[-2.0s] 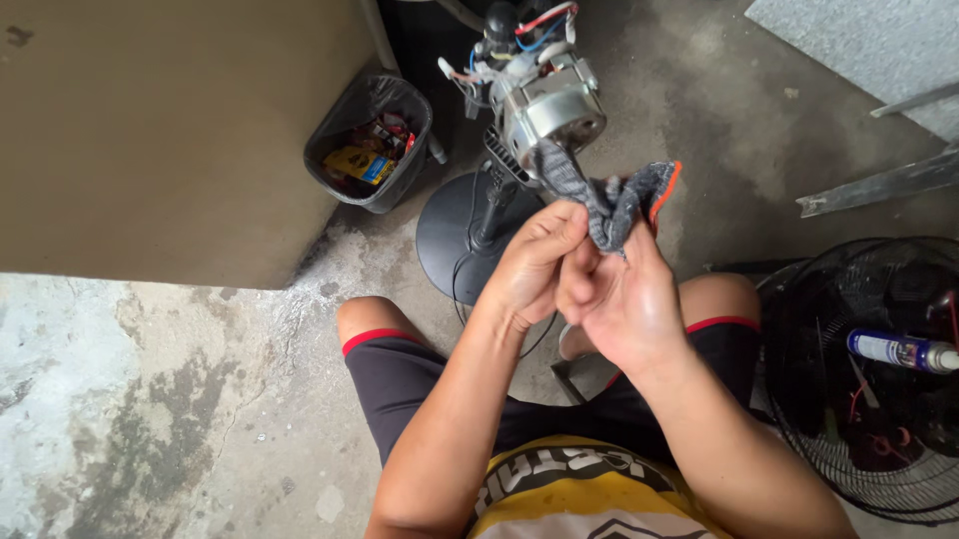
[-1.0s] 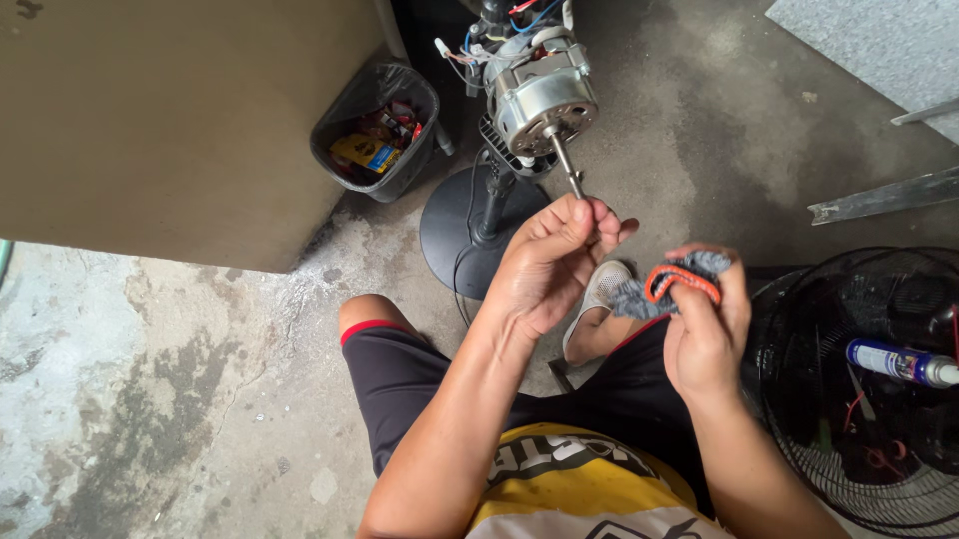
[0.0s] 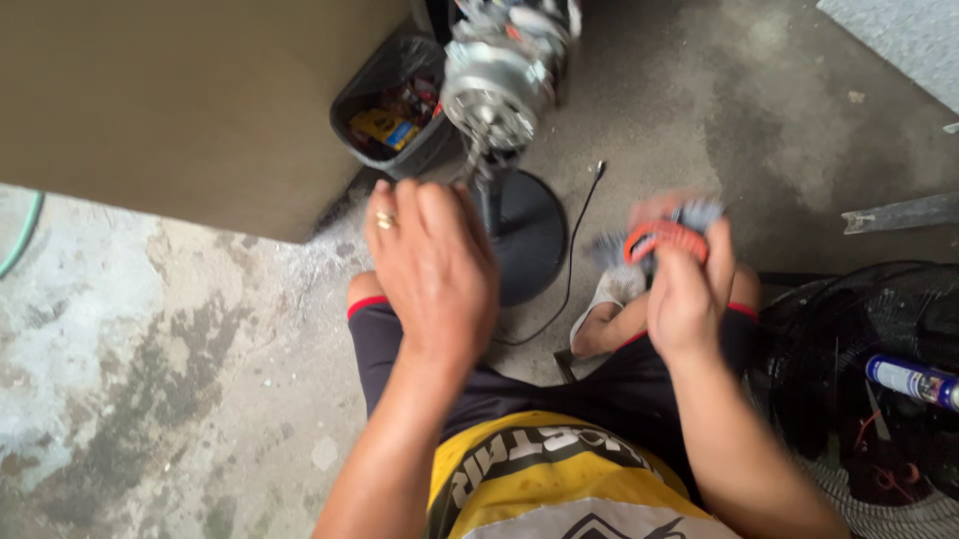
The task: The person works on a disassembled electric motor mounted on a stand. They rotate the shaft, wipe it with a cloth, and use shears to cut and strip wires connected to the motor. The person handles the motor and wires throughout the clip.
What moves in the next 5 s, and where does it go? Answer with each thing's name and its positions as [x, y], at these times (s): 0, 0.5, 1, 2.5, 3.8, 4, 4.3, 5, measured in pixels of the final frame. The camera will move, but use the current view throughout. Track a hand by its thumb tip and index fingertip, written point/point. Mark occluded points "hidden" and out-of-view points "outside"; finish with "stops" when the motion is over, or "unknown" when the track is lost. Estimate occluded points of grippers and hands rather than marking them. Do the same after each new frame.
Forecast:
fan motor on pedestal stand: [499, 78] [506, 68] [493, 68] [466, 23] [426, 62] [448, 53] [444, 69] [463, 73]
gray cloth with orange trim: [662, 240] [589, 101] [595, 74] [582, 36] [578, 107] [583, 169] [551, 212] [542, 220]
left hand: [467, 194]/[457, 209] [486, 177]/[465, 199] [476, 178]/[460, 211] [465, 121]/[449, 160] [442, 156]/[431, 185] [429, 145]/[449, 186] [433, 173]/[422, 195] [449, 164]/[440, 200]
right hand: [659, 240]/[669, 203] [521, 133]/[596, 63] [532, 124]/[581, 51] [530, 52]/[569, 22] [570, 98]/[592, 26] [630, 124]/[602, 95] [596, 155]/[563, 155] [574, 170]/[516, 195]

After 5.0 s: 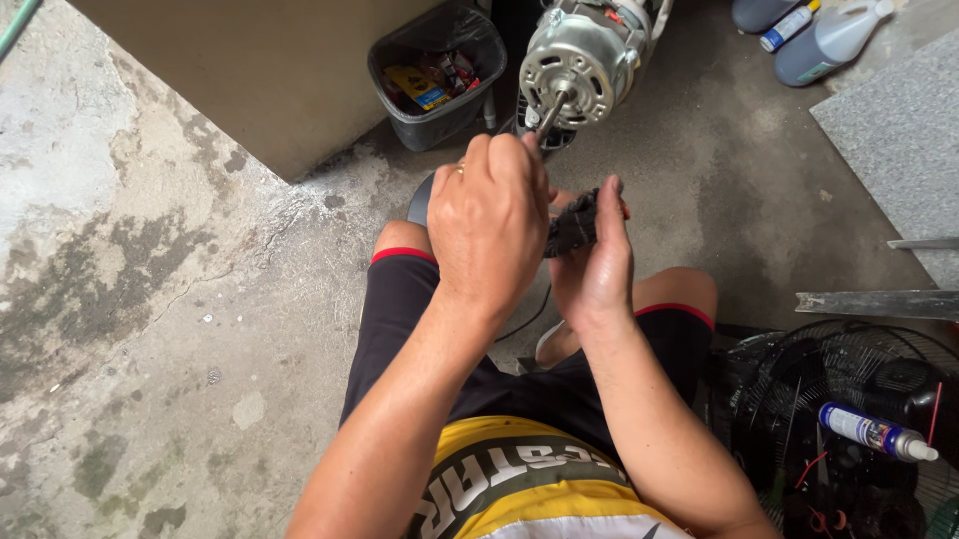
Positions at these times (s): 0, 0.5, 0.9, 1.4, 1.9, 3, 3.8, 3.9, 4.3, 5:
fan motor on pedestal stand: [581, 63] [590, 44] [620, 53] [583, 115] [621, 149] [604, 175] [579, 101] [579, 92] [589, 116] [573, 110]
gray cloth with orange trim: [577, 225] [555, 155] [562, 154] [619, 207] [699, 182] [680, 202] [619, 199] [618, 207] [868, 380] [815, 518]
left hand: [536, 142]/[515, 174] [537, 130]/[560, 171] [546, 138]/[564, 178] [493, 155]/[483, 195] [519, 243]/[518, 266] [521, 282]/[511, 295] [456, 157]/[450, 179] [465, 131]/[455, 152] [482, 113]/[466, 145] [477, 106]/[460, 140]
right hand: [621, 186]/[558, 196] [547, 136]/[540, 145] [532, 134]/[579, 131] [587, 194]/[602, 177] [649, 185]/[698, 118] [621, 218]/[676, 141] [595, 210]/[642, 157] [602, 208]/[628, 170] [693, 353]/[684, 332] [680, 398]/[701, 380]

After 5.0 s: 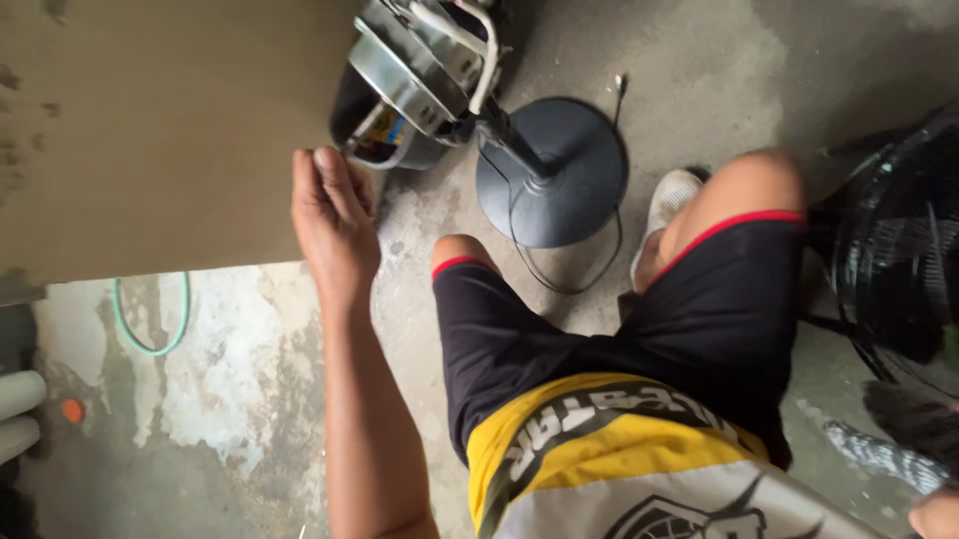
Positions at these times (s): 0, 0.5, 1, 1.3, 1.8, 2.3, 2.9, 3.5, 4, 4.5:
fan motor on pedestal stand: [420, 60] [424, 49] [403, 70] [324, 126] [242, 266] [243, 264] [258, 247] [383, 5] outside [582, 79]
gray cloth with orange trim: [892, 457] [838, 302] [549, 122] [464, 146] [346, 229] [334, 231] [344, 217] [492, 93] [705, 177] outside
left hand: [323, 152]/[347, 181] [309, 139]/[327, 169] [331, 165]/[322, 166] [265, 218]/[260, 211] [188, 329]/[178, 311] [190, 324]/[186, 309] [208, 313]/[202, 308] [401, 134]/[389, 143] outside outside
right hand: [670, 337]/[658, 325] [671, 191]/[701, 145] [510, 119]/[509, 80] [418, 174]/[400, 96] [309, 245]/[294, 218] [307, 247]/[289, 215] [332, 222]/[313, 189] [500, 57]/[492, 28] [721, 152]/[706, 142] outside

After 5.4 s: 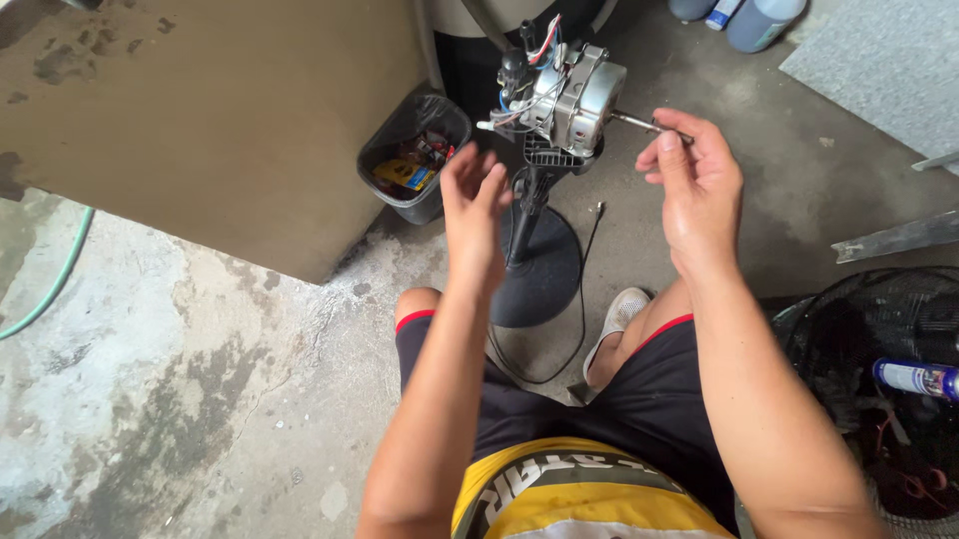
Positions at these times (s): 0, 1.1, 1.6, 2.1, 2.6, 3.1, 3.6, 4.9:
fan motor on pedestal stand: [569, 102] [564, 101] [564, 101] [574, 83] [595, 88] [596, 90] [542, 67] [633, 127]
left hand: [502, 169]/[482, 146] [523, 185]/[514, 158] [517, 179]/[521, 161] [545, 158]/[528, 118] [561, 207]/[537, 150] [586, 199]/[533, 134] [564, 148]/[541, 110] [593, 205]/[574, 162]
right hand: [662, 135]/[658, 116] [635, 215]/[639, 200] [618, 206]/[606, 200] [689, 91]/[670, 94] [736, 95]/[716, 83] [753, 269]/[727, 299] [782, 336]/[745, 353] [743, 353]/[729, 364]

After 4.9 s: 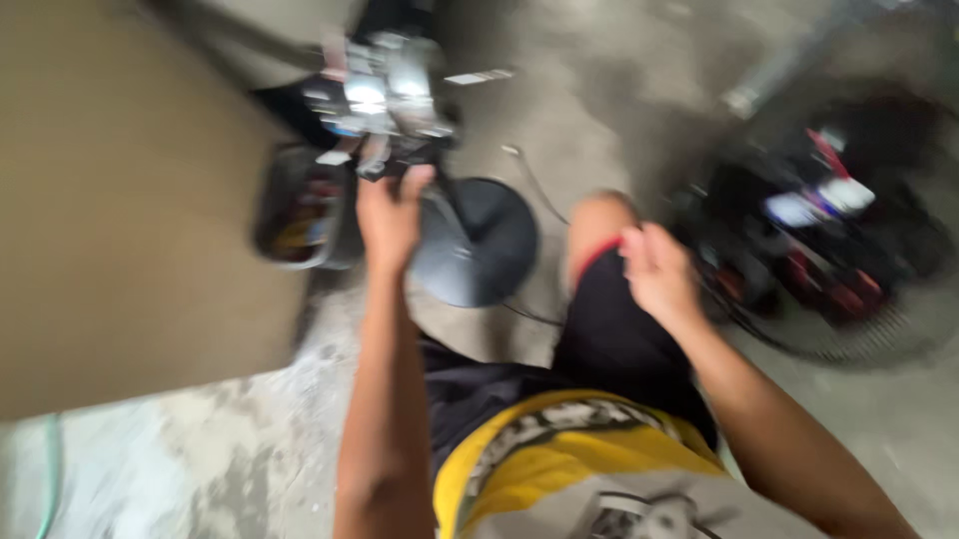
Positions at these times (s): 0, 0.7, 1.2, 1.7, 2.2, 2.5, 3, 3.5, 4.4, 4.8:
fan motor on pedestal stand: [387, 90] [361, 91] stops
scissors with black and orange handles: hidden [807, 233] [886, 243] [770, 240] [562, 235] [540, 225] [519, 218] [443, 240] [466, 225] [476, 236]
small black wired capacitor: hidden hidden hidden [353, 189] [374, 180] [366, 189] [361, 195] hidden hidden hidden
left hand: [426, 174]/[389, 145] [413, 220]/[394, 207] [396, 185]/[357, 169] [372, 180]/[358, 161] [378, 187]/[341, 145] [376, 200]/[334, 156] [370, 200]/[344, 159] [335, 152]/[345, 161] [376, 167]/[366, 139] [383, 163]/[366, 145]
right hand: [631, 232]/[630, 247] [817, 250]/[823, 233] [870, 284]/[894, 264] unknown

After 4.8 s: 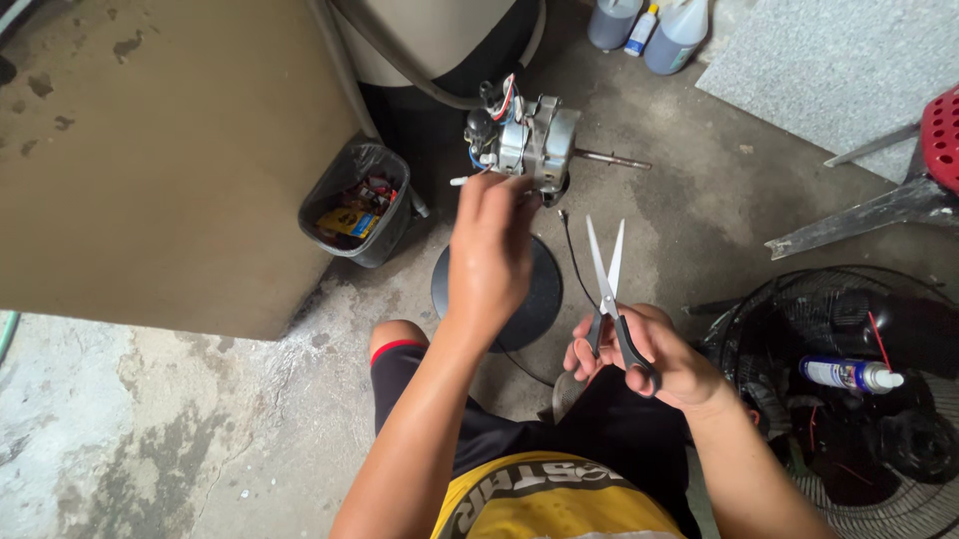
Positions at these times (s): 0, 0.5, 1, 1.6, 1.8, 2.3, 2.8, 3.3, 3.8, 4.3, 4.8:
scissors with black and orange handles: [608, 304] [560, 282] [592, 301] [552, 246] [551, 240] [530, 216] [525, 199] [520, 196] stops
small black wired capacitor: hidden [466, 215] [491, 178] [479, 198] [475, 192] stops
left hand: [530, 204]/[525, 184] [477, 221]/[462, 195] [499, 192]/[483, 167] [488, 196]/[486, 183] [485, 189]/[485, 180] [484, 189]/[489, 178] [480, 178]/[486, 171] [481, 177]/[487, 170] [487, 182]/[484, 172] stops
right hand: [637, 381]/[580, 335] [587, 350]/[551, 311] [618, 367]/[577, 328] [587, 306]/[560, 277] [583, 293]/[560, 270] [561, 263]/[548, 246] [549, 246]/[538, 225] stops

